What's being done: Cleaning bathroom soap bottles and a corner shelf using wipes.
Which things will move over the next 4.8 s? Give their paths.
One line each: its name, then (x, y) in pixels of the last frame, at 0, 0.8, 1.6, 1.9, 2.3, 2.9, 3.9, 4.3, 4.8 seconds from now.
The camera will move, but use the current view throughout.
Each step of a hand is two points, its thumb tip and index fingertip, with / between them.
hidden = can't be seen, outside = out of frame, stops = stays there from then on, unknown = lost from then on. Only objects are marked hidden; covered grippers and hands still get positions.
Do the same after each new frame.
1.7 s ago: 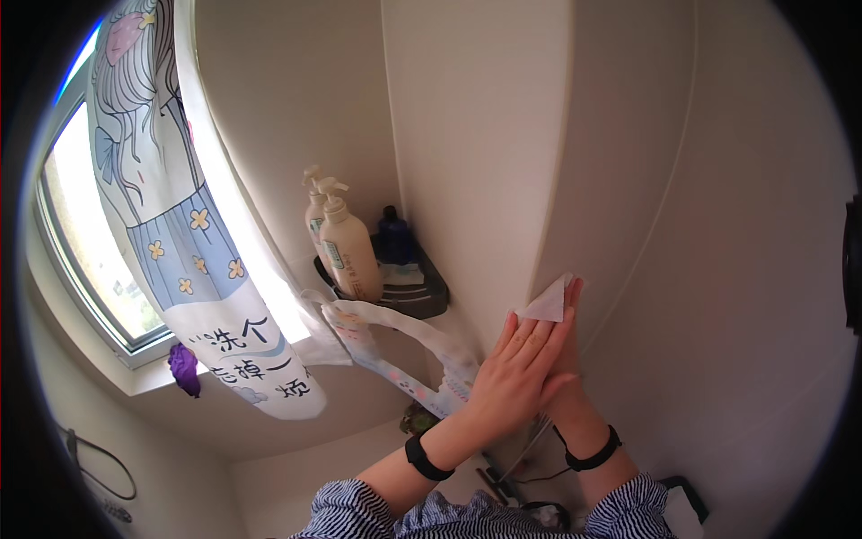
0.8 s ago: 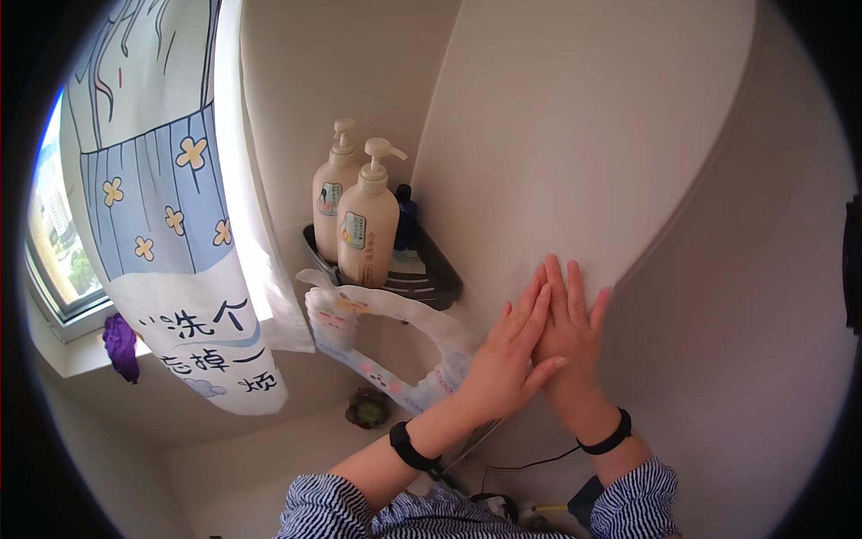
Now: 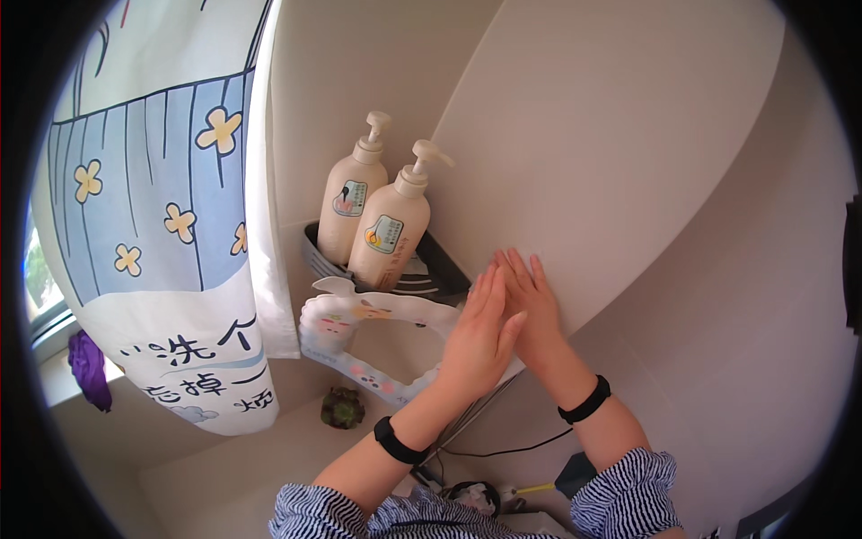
patterned toilet seat cover: (380, 344) (380, 344) (380, 344) (380, 344) (413, 351) (409, 351) (443, 444) (525, 504) outside
left hand: (522, 317)/(500, 268) (536, 335)/(525, 286) (484, 353)/(477, 304) (474, 351)/(470, 304) (416, 336)/(432, 289) (368, 323)/(368, 312) (406, 444)/(415, 441) (448, 488)/(470, 478) (537, 520)/(553, 511)
right hand: (500, 300)/(495, 261) (570, 253)/(579, 206) (505, 349)/(499, 320) (512, 350)/(505, 321) (508, 366)/(503, 349) (508, 364)/(501, 343) (456, 470)/(460, 471) (551, 523)/(551, 525) outside

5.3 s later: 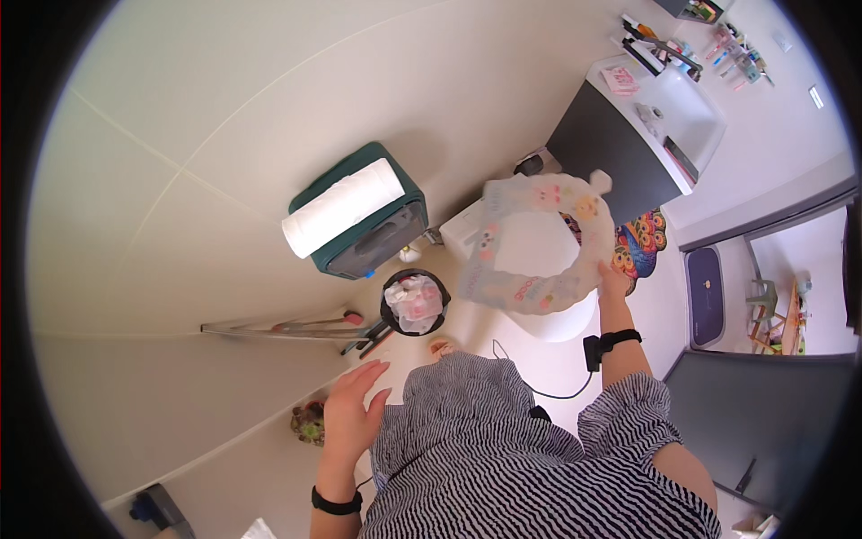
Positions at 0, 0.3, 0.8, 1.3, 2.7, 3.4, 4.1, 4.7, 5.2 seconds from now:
white wet wipe: hidden hidden (538, 329) (412, 347) hidden hidden (208, 537) outside outside
cream pump bottle with yellow label motif: outside outside outside outside outside (155, 532) outside outside outside
right hand: (597, 260)/(597, 257) (588, 280)/(584, 280) (525, 313)/(527, 322) (413, 342)/(399, 344) (219, 439)/(202, 445) (263, 446)/(256, 447) (215, 535)/(199, 532) outside outside

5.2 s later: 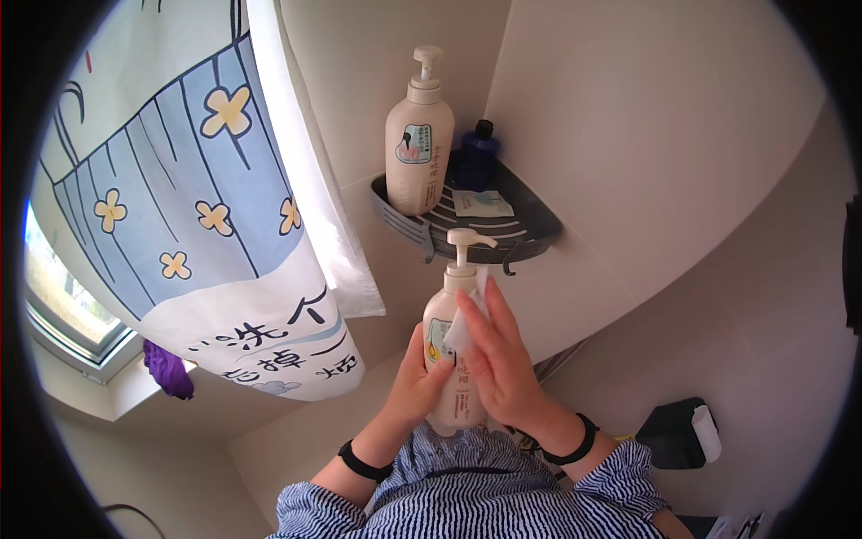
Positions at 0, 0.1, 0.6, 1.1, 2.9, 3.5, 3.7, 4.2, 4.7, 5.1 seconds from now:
white wet wipe: (463, 321) (481, 314) (484, 319) (492, 309) (530, 305) (467, 382) (487, 335) (461, 391) (485, 317) (474, 371)
cream pump bottle with yellow label motif: (455, 350) (464, 357) (478, 369) (485, 376) (496, 374) (462, 333) (478, 354) (438, 309) (441, 324) (440, 313)
left hand: (451, 355)/(445, 315) (457, 363)/(452, 322) (478, 380)/(473, 335) (491, 409)/(497, 350) (498, 424)/(499, 345) (452, 378)/(462, 320) (468, 388)/(475, 321) (424, 346)/(447, 306) (418, 340)/(459, 313) (421, 337)/(455, 304)
right hand: (467, 348)/(463, 297) (486, 334)/(464, 298) (494, 323)/(470, 311) (501, 312)/(478, 296) (531, 309)/(508, 286) (465, 395)/(469, 343) (475, 363)/(483, 303) (454, 408)/(447, 368) (486, 342)/(496, 274) (468, 389)/(479, 330)

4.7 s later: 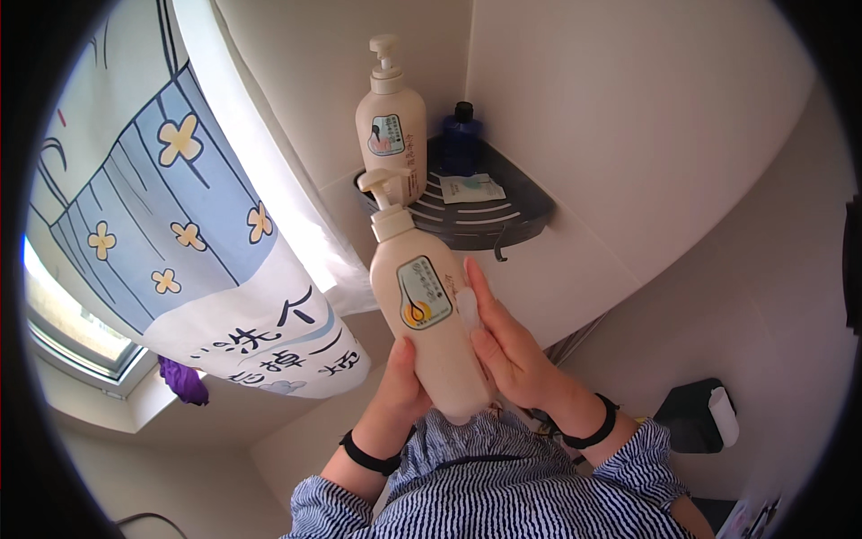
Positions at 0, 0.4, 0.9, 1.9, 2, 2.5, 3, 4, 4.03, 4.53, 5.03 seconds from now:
white wet wipe: (467, 309) (458, 366) (506, 292) (558, 277) (549, 269) (536, 267) (515, 302) (491, 323) (490, 327) (470, 372) (484, 325)
cream pump bottle with yellow label motif: (428, 318) (426, 307) (476, 338) (463, 344) (462, 345) (463, 357) (467, 342) (476, 355) (474, 355) (467, 328) (468, 346)
left hand: (401, 337)/(448, 305) (402, 334)/(443, 296) (495, 390)/(456, 312) (476, 387)/(429, 317) (474, 386)/(430, 320) (473, 393)/(433, 331) (478, 383)/(434, 319) (468, 377)/(470, 326) (467, 373)/(470, 326) (428, 325)/(457, 305) (451, 355)/(464, 310)
right hand: (470, 335)/(477, 263) (456, 384)/(459, 324) (487, 305)/(482, 252) (561, 259)/(533, 232) (560, 267)/(526, 230) (521, 252)/(503, 241) (510, 302)/(496, 258) (484, 345)/(497, 285) (484, 348)/(496, 289) (476, 377)/(466, 336) (491, 335)/(487, 280)

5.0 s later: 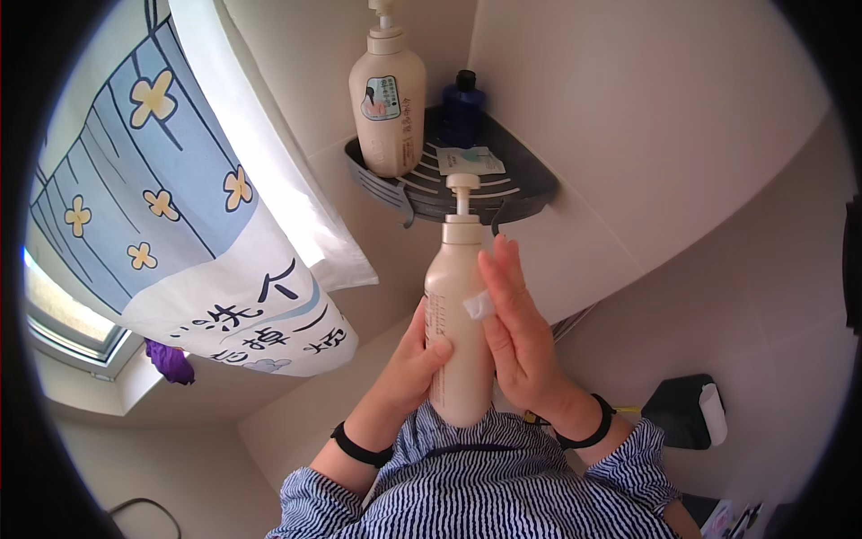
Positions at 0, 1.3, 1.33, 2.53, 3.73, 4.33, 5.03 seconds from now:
white wet wipe: (478, 306) (476, 311) (476, 316) (536, 306) (454, 367) hidden hidden
cream pump bottle with yellow label motif: (459, 327) (460, 328) (460, 328) (494, 297) (402, 285) (459, 316) (253, 401)
left hand: (441, 338)/(455, 288) (436, 316)/(450, 287) (436, 316)/(449, 286) (473, 327)/(467, 275) (433, 342)/(388, 280) (471, 361)/(426, 287) (298, 411)/(244, 402)
right hand: (485, 317)/(484, 257) (484, 326)/(489, 260) (484, 326)/(489, 262) (532, 346)/(517, 266) (455, 375)/(456, 324) (476, 362)/(487, 297) (328, 424)/(302, 394)

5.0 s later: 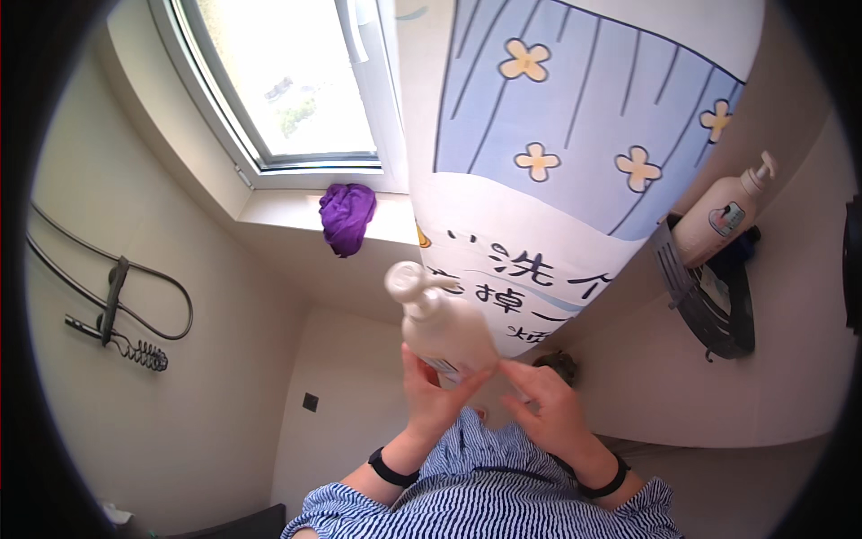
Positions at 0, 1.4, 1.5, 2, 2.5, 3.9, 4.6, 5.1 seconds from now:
white wet wipe: hidden (573, 345) (606, 344) (681, 379) (687, 391) (691, 366) (693, 361) (697, 336)
cream pump bottle with pink label motif: (715, 220) (715, 220) (715, 220) (700, 212) (724, 208) (674, 337) (676, 339) (668, 338)
left hand: (486, 374)/(436, 329) (483, 323)/(479, 276) (560, 351)/(580, 305) (697, 234)/(672, 162) (728, 223)/(711, 179) (680, 290)/(674, 289) (686, 293)/(674, 294) (678, 292)/(669, 292)
right hand: (504, 402)/(506, 364) (565, 367)/(578, 323) (601, 357)/(613, 323) (675, 394)/(698, 361) (683, 404)/(696, 380) (689, 383)/(704, 343) (692, 378)/(708, 339) (692, 355)/(712, 318)

